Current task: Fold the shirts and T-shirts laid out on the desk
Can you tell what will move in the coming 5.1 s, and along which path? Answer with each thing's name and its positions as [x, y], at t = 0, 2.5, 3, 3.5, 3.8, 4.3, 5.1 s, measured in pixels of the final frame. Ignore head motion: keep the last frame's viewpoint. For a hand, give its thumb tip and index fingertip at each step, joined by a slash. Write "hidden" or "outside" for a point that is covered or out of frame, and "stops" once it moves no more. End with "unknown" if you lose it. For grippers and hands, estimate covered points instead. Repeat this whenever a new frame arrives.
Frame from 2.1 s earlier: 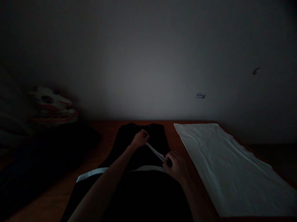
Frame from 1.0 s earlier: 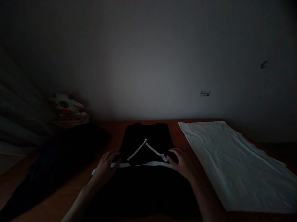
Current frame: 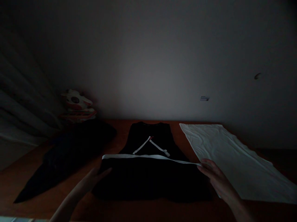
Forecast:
black garment with white trim: [151, 168] [149, 149] [151, 160] [150, 177] [151, 174] [154, 165] [157, 159]
right hand: [199, 165]/[199, 162] [192, 166]/[193, 167] [205, 186]/[210, 190] [192, 158]/[194, 159] [186, 154]/[189, 155] [191, 137]/[195, 137] [204, 182]/[204, 183]

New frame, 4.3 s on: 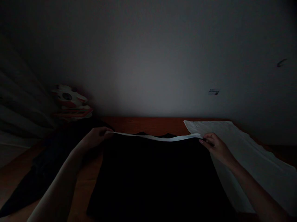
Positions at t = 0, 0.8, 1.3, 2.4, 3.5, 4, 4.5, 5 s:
black garment with white trim: [157, 175] [160, 167] [156, 180] [156, 180] [208, 172] [243, 157] [237, 164] [237, 164]
left hand: [114, 133]/[113, 133] [103, 181]/[100, 186] [85, 202]/[89, 191] [124, 156]/[123, 148] [162, 118]/[163, 117] [197, 138]/[196, 136] [139, 150]/[141, 148] [137, 152]/[139, 154]
right hand: [200, 139]/[204, 138] [217, 193]/[214, 190] [223, 202]/[226, 195] [176, 161]/[178, 152] [236, 172]/[236, 172] [263, 168]/[270, 170] [176, 151]/[177, 153] [168, 155]/[170, 161]

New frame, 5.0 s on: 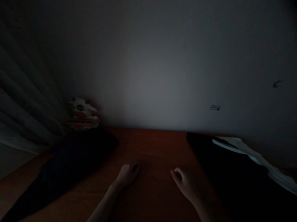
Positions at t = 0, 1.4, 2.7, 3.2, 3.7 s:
black T-shirt with patterned panel and pocket: [91, 145] [90, 145] [159, 177] [156, 183] [161, 179]
left hand: [140, 165]/[142, 167] [105, 152]/[106, 146] [154, 166]/[154, 159] [145, 170]/[147, 163] [143, 171]/[148, 168]
right hand: [172, 170]/[174, 177] [172, 172]/[174, 177] [173, 174]/[176, 163] [173, 172]/[174, 166] [186, 167]/[188, 157]

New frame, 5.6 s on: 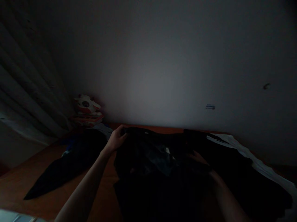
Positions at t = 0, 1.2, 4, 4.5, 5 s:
black T-shirt with patterned panel and pocket: [158, 170] [153, 165] [156, 161] [156, 149] [153, 172]
left hand: [128, 134]/[128, 131] [128, 154]/[128, 156] [118, 151]/[116, 154] [108, 151]/[107, 153] [119, 149]/[118, 150]

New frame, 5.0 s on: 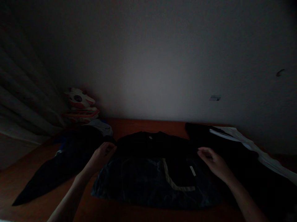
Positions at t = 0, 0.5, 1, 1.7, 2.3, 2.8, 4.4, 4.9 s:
black T-shirt with patterned panel and pocket: [154, 170] [154, 168] [155, 170] [153, 172] [152, 172] [152, 177] [152, 159] [152, 159]
left hand: [116, 147]/[115, 148] [119, 142]/[112, 143] [113, 147]/[110, 140] unknown
right hand: [199, 152]/[198, 150] [189, 143]/[188, 141] [189, 146]/[190, 143] [174, 142]/[174, 140] [177, 142]/[175, 142] [179, 159]/[181, 165] [163, 140]/[168, 135] [188, 144]/[190, 141]

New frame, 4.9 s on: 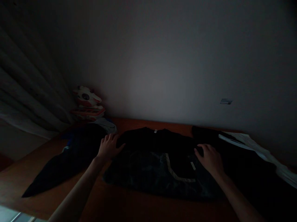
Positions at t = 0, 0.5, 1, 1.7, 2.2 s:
left hand: [124, 144]/[120, 137] [111, 133]/[111, 135] [100, 138]/[103, 135] [113, 174]/[115, 169] [121, 162]/[120, 152]
right hand: [195, 149]/[197, 147] [211, 152]/[211, 153] unknown

